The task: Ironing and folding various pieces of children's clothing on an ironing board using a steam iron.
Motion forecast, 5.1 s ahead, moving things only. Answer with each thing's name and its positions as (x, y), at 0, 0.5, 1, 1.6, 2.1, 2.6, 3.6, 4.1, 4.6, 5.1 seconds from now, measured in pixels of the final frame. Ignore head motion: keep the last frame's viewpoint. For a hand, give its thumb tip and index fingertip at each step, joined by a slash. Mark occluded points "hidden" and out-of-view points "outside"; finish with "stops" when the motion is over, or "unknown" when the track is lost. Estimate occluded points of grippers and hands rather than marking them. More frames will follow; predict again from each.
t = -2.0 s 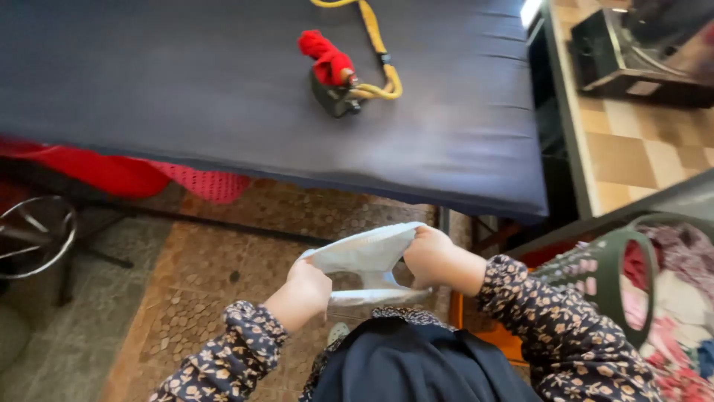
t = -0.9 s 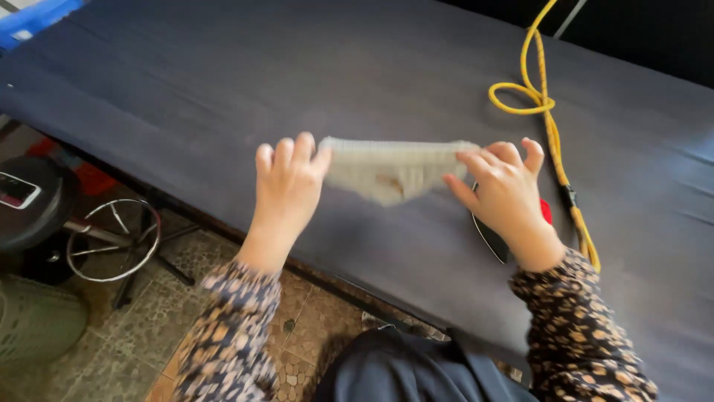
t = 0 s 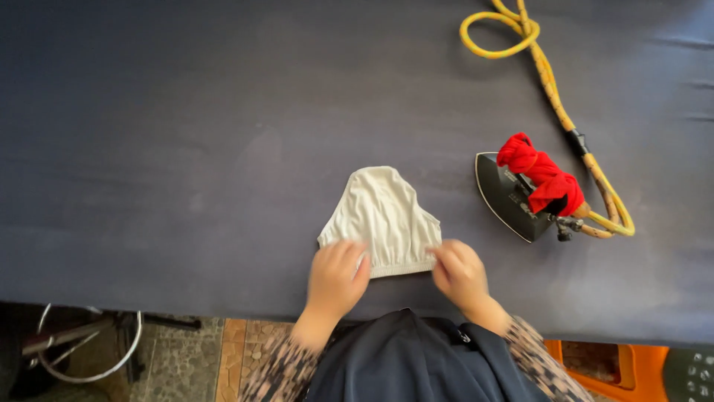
white child's underwear with yellow print: (380, 223) (387, 227) (384, 223) (377, 230) (377, 230) (377, 230) (377, 230) (379, 228) (351, 292) (370, 279)
steam iron with red cloth-wrapped handle: (524, 192) (524, 192) (518, 189) (507, 192) (371, 221) (334, 260) (488, 216) (491, 227) stops
left hand: (368, 257)/(366, 249) (396, 208)/(370, 176) (393, 224)/(386, 196) (223, 294)/(219, 285) (218, 288)/(218, 288) (218, 287)/(220, 288) (264, 288)/(269, 287) (337, 284)/(335, 280) (339, 297)/(329, 296) (286, 266)/(286, 265)
right hand: (437, 260)/(428, 249) (424, 241)/(430, 221) (499, 177)/(516, 136) (500, 184)/(508, 178) (362, 214)/(379, 205) (343, 263)/(351, 245) (486, 196)/(498, 190) (442, 273)/(437, 263) (368, 340)/(358, 271) (435, 237)/(434, 235)

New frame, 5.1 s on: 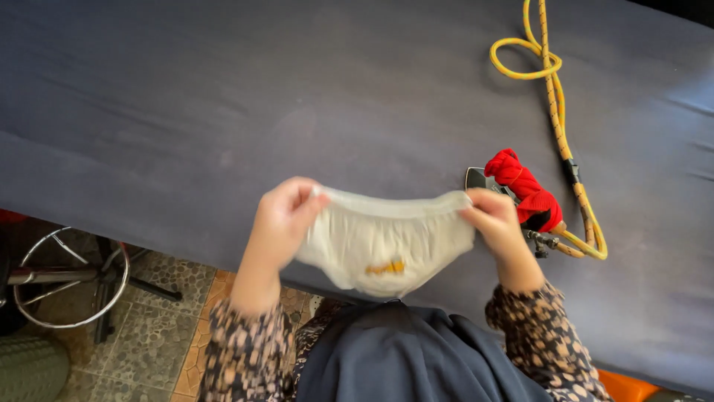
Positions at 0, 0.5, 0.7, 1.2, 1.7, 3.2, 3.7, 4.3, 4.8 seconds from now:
white child's underwear with yellow print: (386, 243) (377, 220) (377, 225) (371, 232) (371, 232) (371, 232) (374, 220) outside outside
steam iron with red cloth-wrapped handle: (515, 199) (508, 203) (506, 201) (504, 198) (367, 210) (512, 195) (501, 188) stops
left hand: (323, 199)/(322, 199) (377, 274)/(378, 270) (378, 284)/(372, 280) (318, 240)/(300, 224) (270, 286)/(265, 276) (345, 245)/(347, 242) (314, 204)/(309, 196) (515, 387)/(516, 376) outside
right hand: (458, 209)/(457, 208) (511, 196)/(528, 171) (507, 194)/(521, 182) (501, 187)/(510, 183) (359, 207)/(368, 198) (513, 178)/(525, 177) (411, 205)/(433, 191) outside outside

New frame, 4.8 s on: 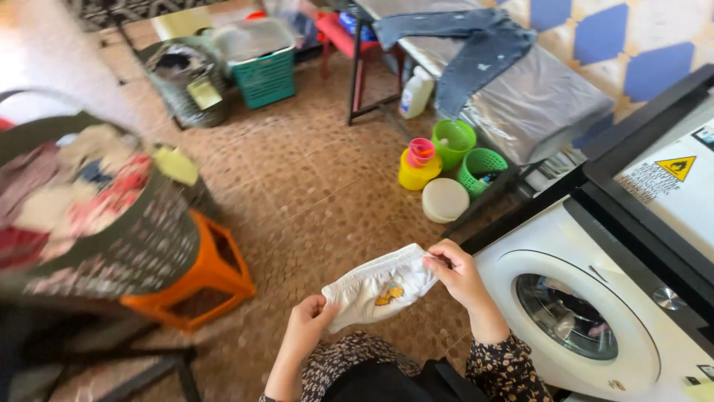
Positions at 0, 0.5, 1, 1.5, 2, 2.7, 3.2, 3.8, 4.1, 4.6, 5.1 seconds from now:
white child's underwear with yellow print: (380, 288) (408, 66) outside outside outside hidden hidden hidden hidden hidden hidden
pink child's T-shirt with cartoon face: (87, 218) (87, 218) (87, 218) (87, 218) (87, 218) (87, 218) (87, 218) (87, 218) (81, 224) (65, 123) (45, 241)
red and white floral garment: (123, 190) (123, 190) (123, 190) (123, 190) (123, 190) (123, 190) (147, 181) (106, 158) (137, 170) (131, 177) (123, 184)
left hand: (335, 305)/(329, 314) (368, 67)/(366, 65) outside outside (351, 66)/(344, 69) (286, 194)/(277, 212) (195, 197)/(186, 213) (135, 172)/(100, 183) (141, 174)/(136, 186) (75, 159)/(21, 185) (76, 344)/(47, 347)
right hand: (426, 259)/(426, 258) (452, 94)/(456, 93) (490, 29)/(492, 30) (497, 30)/(515, 27) outside (202, 133)/(198, 138) (124, 169)/(127, 157) (55, 126)/(69, 128) (102, 196)/(81, 199) (89, 114)/(79, 124) outside/(4, 137)

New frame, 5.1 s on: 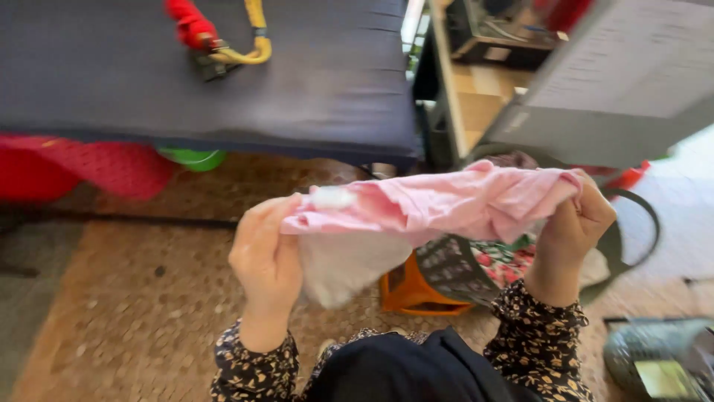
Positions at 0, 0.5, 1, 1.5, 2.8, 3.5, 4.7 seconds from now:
pink child's T-shirt with cartoon face: (424, 212) (219, 248) (111, 127) outside outside outside outside
left hand: (289, 219)/(302, 201) (38, 225)/(66, 226) outside outside outside outside outside
right hand: (565, 188)/(563, 207) (302, 123)/(291, 145) (101, 134)/(105, 71) outside (76, 25)/(77, 23) outside outside

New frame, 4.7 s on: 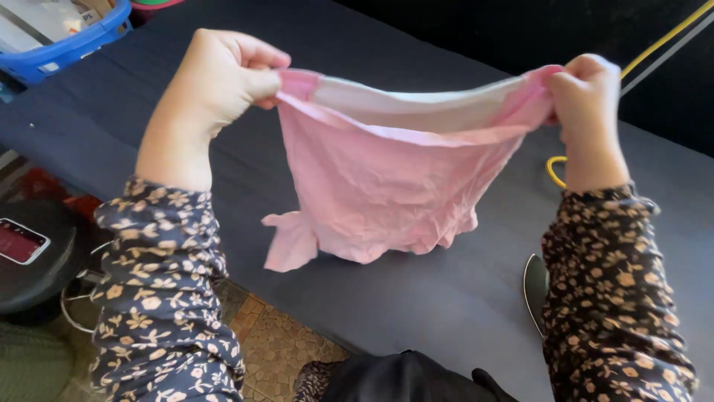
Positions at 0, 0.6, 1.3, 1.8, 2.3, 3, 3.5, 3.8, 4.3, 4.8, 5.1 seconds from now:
pink child's T-shirt with cartoon face: (390, 173) (429, 191) (412, 217) (405, 250) (471, 277) (451, 149) (411, 201) (408, 199) (402, 232) (406, 230) (404, 224)
left hand: (282, 78)/(285, 64) (477, 361)/(486, 341) (345, 269)/(343, 272) (335, 263)/(322, 264) (370, 164)/(336, 131) (358, 114)/(339, 78) (325, 250)/(316, 231) (317, 243)/(323, 229) (302, 251)/(299, 257) (320, 228)/(311, 231) (322, 235)/(307, 225)
right hand: (553, 84)/(564, 85) (580, 127)/(581, 107) (467, 309)/(476, 316) (468, 346)/(482, 330) outside (561, 235)/(585, 229) (364, 259)/(376, 262) (357, 263)/(366, 261) (466, 302)/(475, 312) (476, 324)/(485, 316) (390, 287)/(395, 292)

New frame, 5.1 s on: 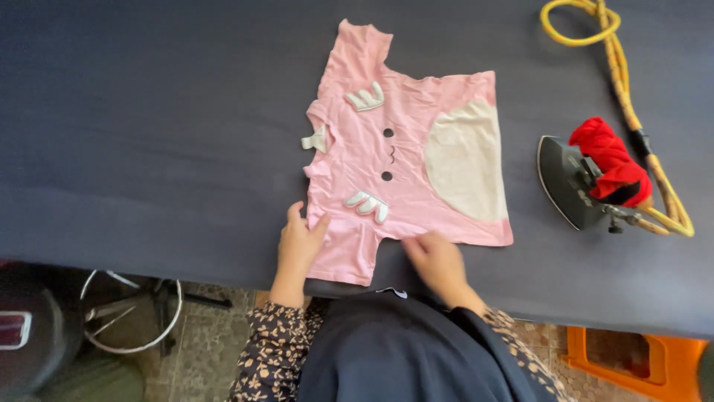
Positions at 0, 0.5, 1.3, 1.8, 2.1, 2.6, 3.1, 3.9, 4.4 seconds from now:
steam iron with red cloth-wrapped handle: (589, 179) (589, 179) (589, 179) (589, 179) (589, 179) (582, 179) (586, 180) (533, 199) (289, 251)
left hand: (322, 213)/(300, 205) (341, 228)/(345, 214) (312, 246)/(300, 251) (317, 212)/(309, 213) (326, 215)/(317, 209) (356, 251)/(332, 221) (404, 286)/(385, 246) (325, 302)/(308, 280) (194, 346)/(195, 336)
right hand: (413, 239)/(419, 240) (361, 265)/(351, 245) (373, 283)/(367, 277) (342, 279)/(333, 247) (349, 286)/(344, 249) (608, 161)/(645, 143) (608, 176)/(616, 162) (538, 190)/(553, 183) (286, 253)/(309, 228)

